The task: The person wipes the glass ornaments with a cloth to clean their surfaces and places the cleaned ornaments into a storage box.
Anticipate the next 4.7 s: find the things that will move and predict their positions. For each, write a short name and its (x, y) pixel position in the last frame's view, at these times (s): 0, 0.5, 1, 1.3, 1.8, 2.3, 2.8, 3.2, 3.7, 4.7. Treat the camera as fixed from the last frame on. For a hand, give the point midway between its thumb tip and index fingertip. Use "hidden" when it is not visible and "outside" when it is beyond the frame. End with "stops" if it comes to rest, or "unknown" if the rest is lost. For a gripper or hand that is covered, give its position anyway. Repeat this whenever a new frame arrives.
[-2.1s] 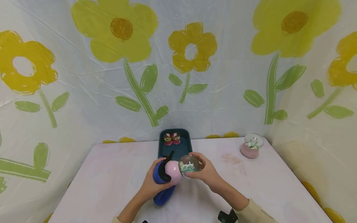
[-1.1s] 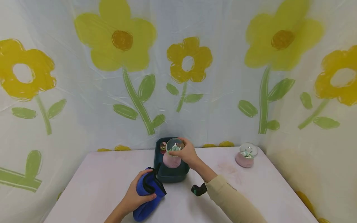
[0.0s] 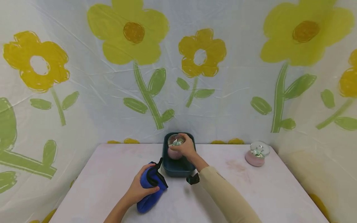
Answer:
blue cloth with black trim: (152, 188) (152, 188) (153, 187) (153, 188) (155, 189) (155, 191) (157, 192) (156, 191) stops
left hand: (162, 175) (164, 175) (165, 176) (166, 178) (167, 178) (167, 180) (170, 180) (167, 177) (163, 176) (164, 177)
right hand: (180, 141) (179, 141) (178, 141) (178, 141) (178, 140) (194, 132) (243, 125) (277, 134) (274, 151) (262, 154)

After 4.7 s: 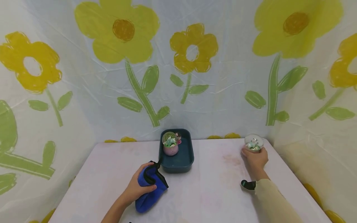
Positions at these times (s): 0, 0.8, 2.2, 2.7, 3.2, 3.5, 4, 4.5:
blue cloth with black trim: (151, 188) (156, 179) (171, 186) (165, 182) (169, 180) (168, 175) (165, 177) (164, 171)
glass snow globe with pink base: (252, 146) (237, 139) (186, 168) (175, 167) (181, 162) (179, 161) (177, 162) (180, 160)
left hand: (160, 174) (165, 167) (174, 154) (168, 153) (171, 156) (175, 158) (167, 150) (177, 159)
right hand: (257, 147) (240, 140) (197, 165) (189, 168) (192, 165) (192, 160) (188, 168) (189, 159)

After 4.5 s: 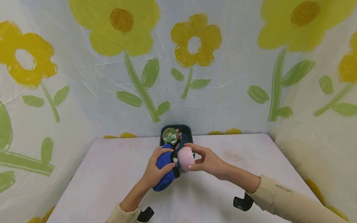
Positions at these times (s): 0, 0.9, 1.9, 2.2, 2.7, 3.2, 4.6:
blue cloth with black trim: (165, 168) (169, 176) (164, 179) (165, 179) (164, 173) stops
glass snow globe with pink base: (181, 158) (183, 167) (177, 171) (178, 169) (183, 168) (180, 167) (178, 164)
left hand: (179, 157) (177, 159) (174, 163) (171, 159) (179, 167) (179, 166) (177, 164)
right hand: (191, 157) (195, 168) (183, 179) (186, 174) (193, 161) (187, 164) (183, 162)

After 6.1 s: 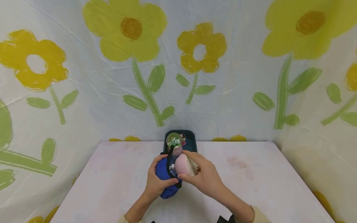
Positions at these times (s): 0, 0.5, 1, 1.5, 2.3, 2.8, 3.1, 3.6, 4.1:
blue cloth with black trim: (167, 177) (166, 180) (167, 180) (167, 180) (175, 182) (172, 190) (173, 191) (170, 190) (172, 186)
glass snow globe with pink base: (182, 167) (181, 170) (184, 170) (180, 167) (188, 173) (191, 182) (192, 183) (187, 181) (190, 181)
left hand: (178, 167) (174, 165) (180, 169) (178, 163) (185, 166) (188, 182) (189, 179) (185, 174) (185, 172)
right hand: (186, 163) (195, 168) (194, 160) (188, 173) (198, 175) (200, 177) (202, 180) (194, 187) (202, 175)

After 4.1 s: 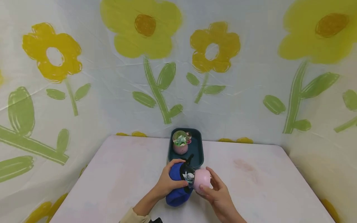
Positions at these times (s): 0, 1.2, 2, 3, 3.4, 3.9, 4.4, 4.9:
blue cloth with black trim: (178, 184) (183, 182) (178, 177) (182, 181) (184, 183) (180, 178) (182, 183) (185, 188)
glass snow globe with pink base: (197, 180) (197, 176) (191, 167) (199, 176) (200, 177) (206, 171) (201, 173) (199, 171)
left hand: (192, 171) (193, 170) (187, 162) (193, 165) (195, 167) (187, 161) (188, 159) (191, 166)
right hand: (209, 175) (207, 174) (202, 168) (202, 174) (202, 176) (214, 165) (208, 167) (208, 169)

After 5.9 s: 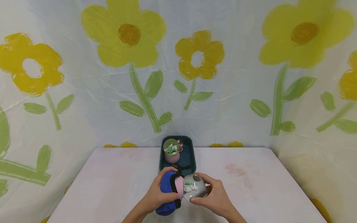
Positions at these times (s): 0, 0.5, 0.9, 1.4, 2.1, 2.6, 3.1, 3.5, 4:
blue cloth with black trim: (168, 192) (167, 199) (167, 192) (164, 194) (167, 190) (169, 198) (170, 193) (167, 191) (167, 196)
glass snow globe with pink base: (190, 186) (187, 195) (189, 191) (181, 189) (187, 187) (184, 186) (188, 188) (186, 187) (184, 188)
left hand: (183, 181) (178, 185) (183, 187) (177, 179) (181, 182) (177, 174) (181, 180) (180, 180) (179, 178)
right hand: (196, 186) (193, 199) (194, 186) (187, 194) (193, 180) (189, 192) (192, 189) (195, 186) (191, 195)

